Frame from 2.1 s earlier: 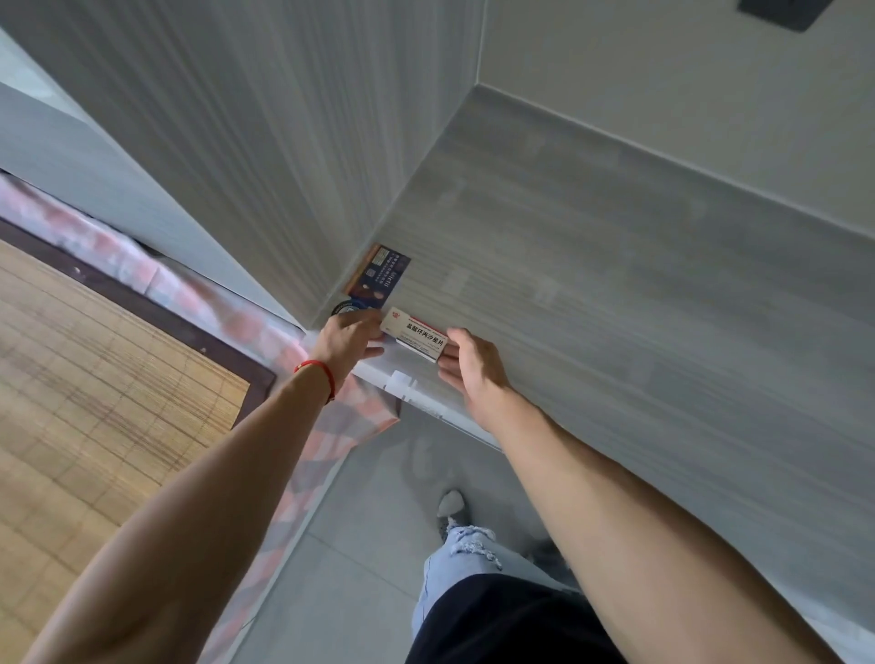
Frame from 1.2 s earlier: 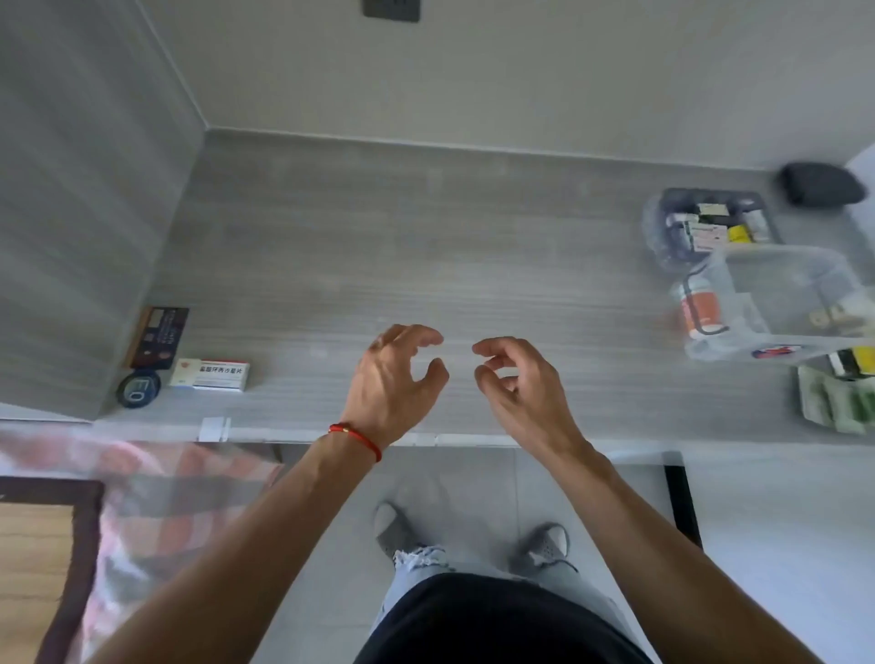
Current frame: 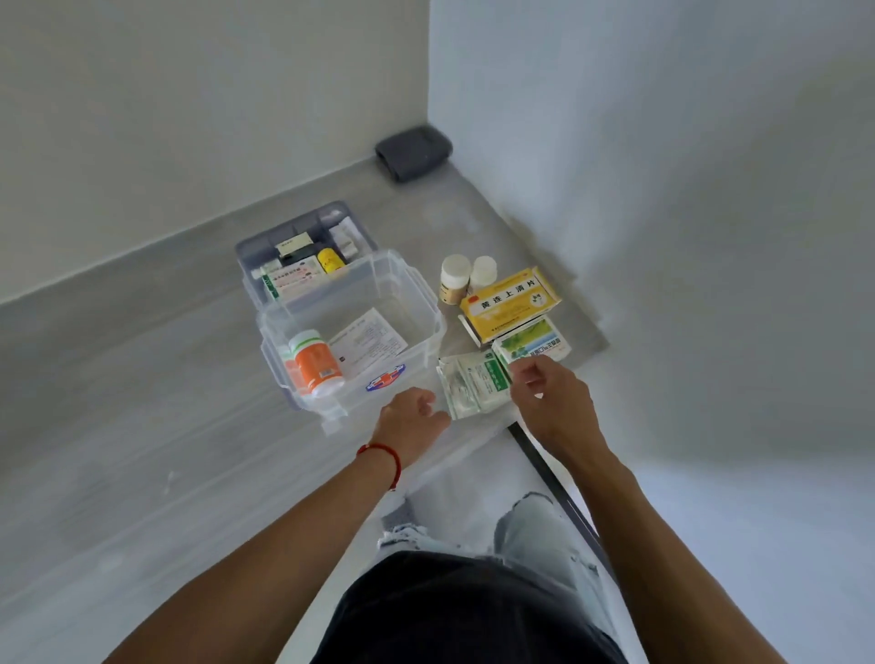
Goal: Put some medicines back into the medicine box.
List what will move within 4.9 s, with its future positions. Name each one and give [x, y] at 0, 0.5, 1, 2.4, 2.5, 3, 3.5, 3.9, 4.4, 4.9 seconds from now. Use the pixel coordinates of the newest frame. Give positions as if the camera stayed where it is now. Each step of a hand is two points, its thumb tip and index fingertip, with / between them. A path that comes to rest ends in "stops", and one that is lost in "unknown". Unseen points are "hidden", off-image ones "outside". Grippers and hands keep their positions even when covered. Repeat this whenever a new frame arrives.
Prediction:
yellow medicine carton: [509, 304] [509, 304] [502, 305] [357, 324] [357, 325] [358, 319] [376, 316] stops
green and white medicine carton: [532, 344] [532, 344] [532, 344] [532, 344] [532, 344] [532, 344] [532, 344] [533, 344] [547, 313] [377, 291]
left hand: [443, 412]/[435, 396] [476, 376]/[434, 373] [467, 384]/[439, 361] [291, 353]/[301, 330] [291, 356]/[302, 332] [299, 370]/[316, 353] [422, 326]/[442, 316] [525, 363]/[508, 337] [545, 338]/[522, 309] [371, 300]/[357, 297]
right hand: [516, 379]/[512, 372] [543, 338]/[536, 316] [535, 321]/[515, 279] [396, 326]/[371, 292] [395, 321]/[373, 296] [387, 338]/[386, 344] [534, 288]/[529, 297] [558, 335]/[548, 342] [569, 312]/[555, 300] [396, 269]/[413, 287]

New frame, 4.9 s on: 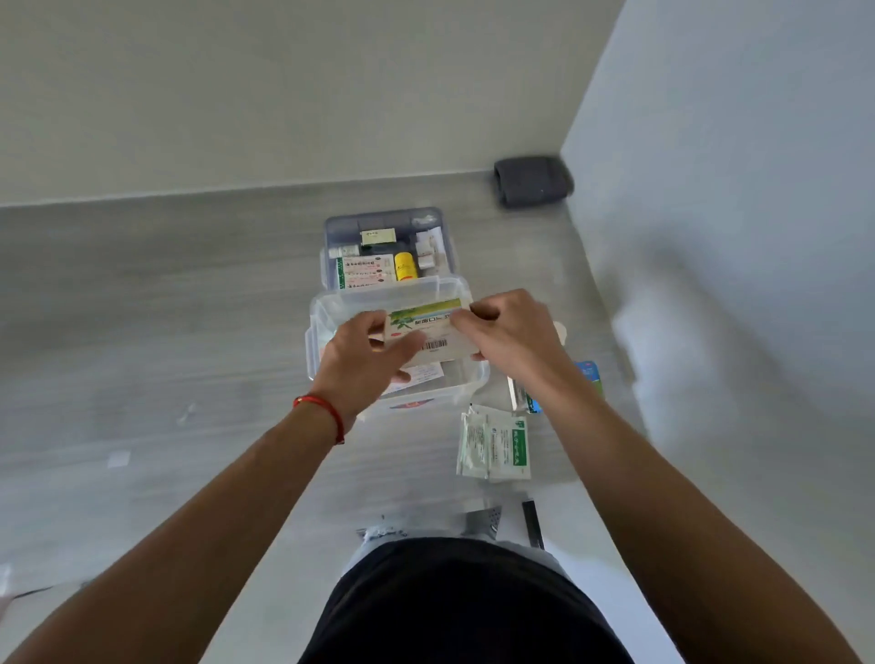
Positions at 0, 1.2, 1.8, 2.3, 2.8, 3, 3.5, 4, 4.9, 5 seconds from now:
green and white medicine carton: [429, 330] [433, 377] stops
blue and green medicine carton: [585, 378] [553, 386] [573, 391] [557, 363] [413, 328] [423, 328] [426, 329] [419, 328] stops
bunch of green and white sachets: [494, 444] [494, 444] [494, 444] [494, 444] [494, 444] [494, 444] [494, 444] [492, 453] [452, 343] [427, 325]
left hand: [420, 336]/[409, 325] [407, 351]/[395, 358] [547, 416]/[530, 394] [532, 368]/[493, 333] [394, 335]/[366, 312] [408, 335]/[378, 319] [400, 329]/[388, 335] [384, 361]/[399, 343] [439, 375]/[430, 325] [418, 349]/[403, 313]
right hand: [457, 317]/[468, 337] [530, 375]/[592, 356] [547, 387]/[595, 376] [549, 336]/[576, 332] [472, 309]/[475, 295] [496, 326]/[496, 306] [524, 431]/[493, 419] [513, 444]/[458, 425] [444, 367]/[458, 335] [427, 337]/[430, 313]

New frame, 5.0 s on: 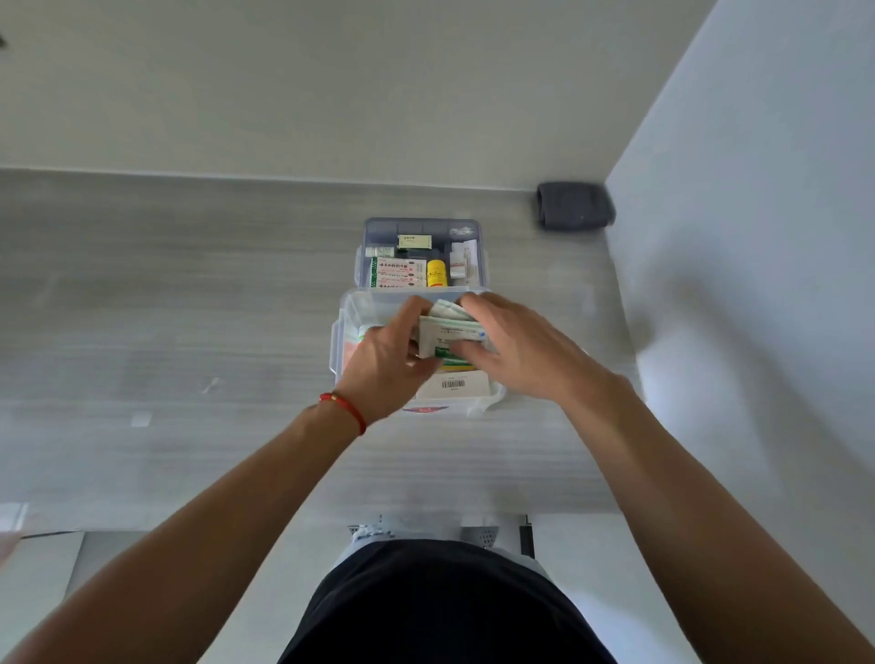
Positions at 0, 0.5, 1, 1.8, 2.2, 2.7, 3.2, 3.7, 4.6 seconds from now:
bunch of green and white sachets: [451, 333] [433, 356] [442, 357] [449, 365] stops
white pill bottle: [571, 364] [571, 364] [571, 364] [571, 364] [566, 366] [544, 309] [390, 345] [396, 346] [395, 357]
left hand: [440, 355]/[430, 318] [407, 361]/[422, 347] [429, 360]/[437, 350] [427, 361]/[425, 359] [388, 343]/[400, 345] [353, 349]/[372, 339] [341, 353]/[361, 344] [341, 356]/[361, 347] [388, 361]/[381, 358]
right hand: [451, 345]/[456, 321] [443, 371]/[430, 347] [474, 357]/[462, 351] [483, 355]/[476, 363] [570, 371]/[577, 349] [558, 311]/[570, 289] [389, 315]/[403, 327] [398, 371]/[393, 332] [366, 389]/[392, 357]

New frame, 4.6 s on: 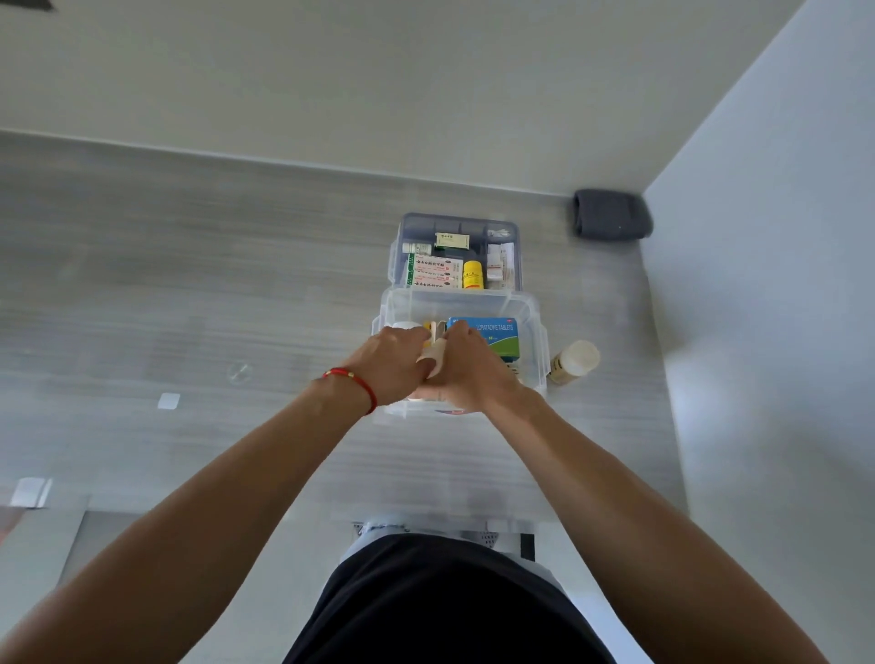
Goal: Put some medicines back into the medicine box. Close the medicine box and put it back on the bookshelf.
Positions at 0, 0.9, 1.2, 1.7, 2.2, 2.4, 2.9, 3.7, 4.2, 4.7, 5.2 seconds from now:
white pill bottle: [432, 357] [418, 389] [418, 389] [418, 389] [418, 389] [418, 389] [418, 389] [418, 389] [418, 389] hidden hidden
pill bottle with tan label: [573, 363] [609, 329] [467, 324] [438, 338] [429, 342] [430, 342] [435, 346] [435, 346] [435, 346] hidden hidden
gray compartment tray of medicines: [457, 255] [457, 255] [457, 255] [457, 255] [457, 255] [457, 255] [457, 255] [469, 215] [472, 297] [469, 343] [474, 343]
left hand: [427, 361]/[419, 357] [416, 380]/[433, 361] [386, 325]/[412, 313] [379, 340]/[404, 326] [378, 343]/[402, 328] [376, 349]/[403, 327] [394, 263]/[401, 249] [397, 219]/[412, 226] [383, 317]/[381, 285] [381, 362]/[381, 329] [382, 328]/[370, 312]
right hand: [403, 388]/[430, 358] [600, 333]/[613, 301] [462, 319]/[487, 290] [429, 316]/[456, 294] [430, 328]/[441, 311] [433, 332]/[440, 316] [540, 268]/[534, 262] [537, 234]/[523, 231] [548, 305]/[535, 290] [533, 353]/[534, 330] [533, 339]/[543, 321]

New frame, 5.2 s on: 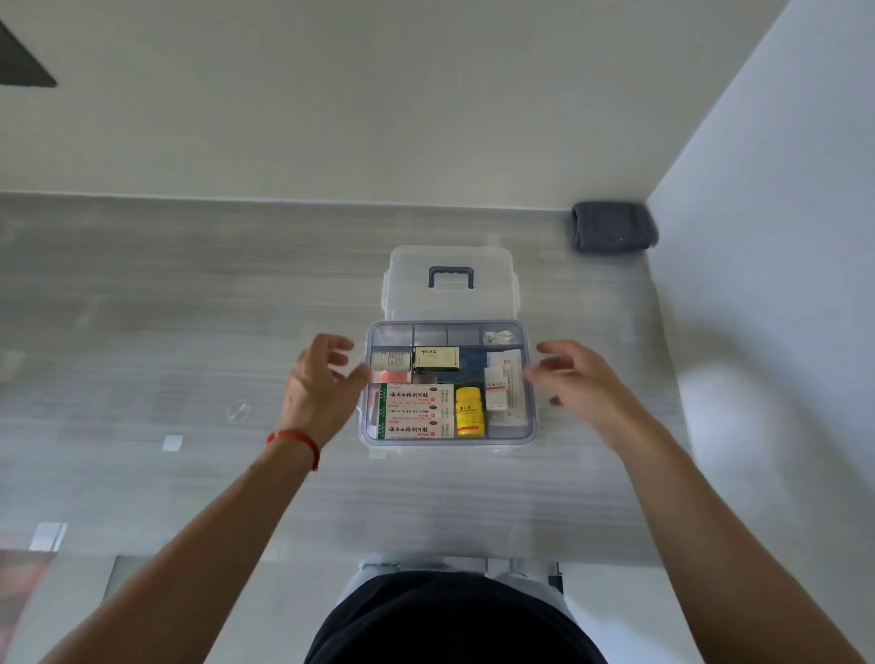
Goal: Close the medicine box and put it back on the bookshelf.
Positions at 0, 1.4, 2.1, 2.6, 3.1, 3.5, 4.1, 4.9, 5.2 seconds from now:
clear lid with dark handle: [451, 283] [447, 309] [460, 389] [452, 385] [449, 384] [443, 383] [437, 387] [441, 390] [434, 385]
left hand: [366, 365]/[354, 349] [369, 332]/[374, 304] [426, 369]/[433, 322] [474, 379]/[474, 334] [482, 381]/[476, 331] [475, 378]/[472, 335] [399, 370]/[386, 391] [382, 374]/[378, 351] [384, 371]/[383, 341]
right hand: [524, 368]/[537, 347] [544, 329]/[545, 304] [539, 395]/[548, 377] [530, 401]/[517, 400] [516, 393]/[528, 403] [511, 391]/[530, 386] [467, 370]/[499, 322] [465, 382]/[525, 334] [474, 378]/[529, 331]

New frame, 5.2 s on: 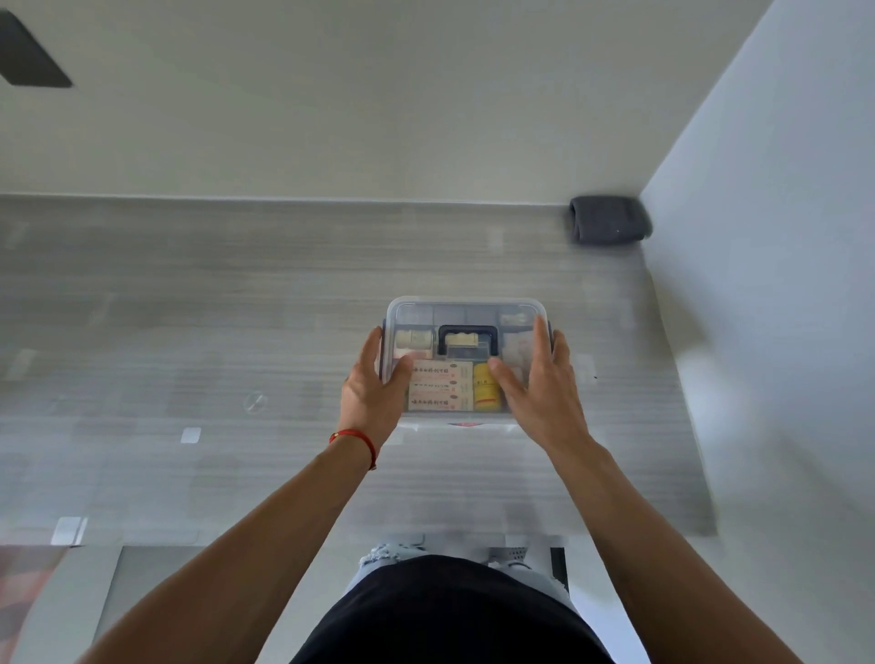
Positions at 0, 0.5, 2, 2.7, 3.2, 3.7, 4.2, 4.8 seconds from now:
left hand: [405, 354]/[402, 326] [402, 355]/[407, 361] unknown
right hand: [490, 358]/[539, 314] [511, 364]/[532, 359] unknown

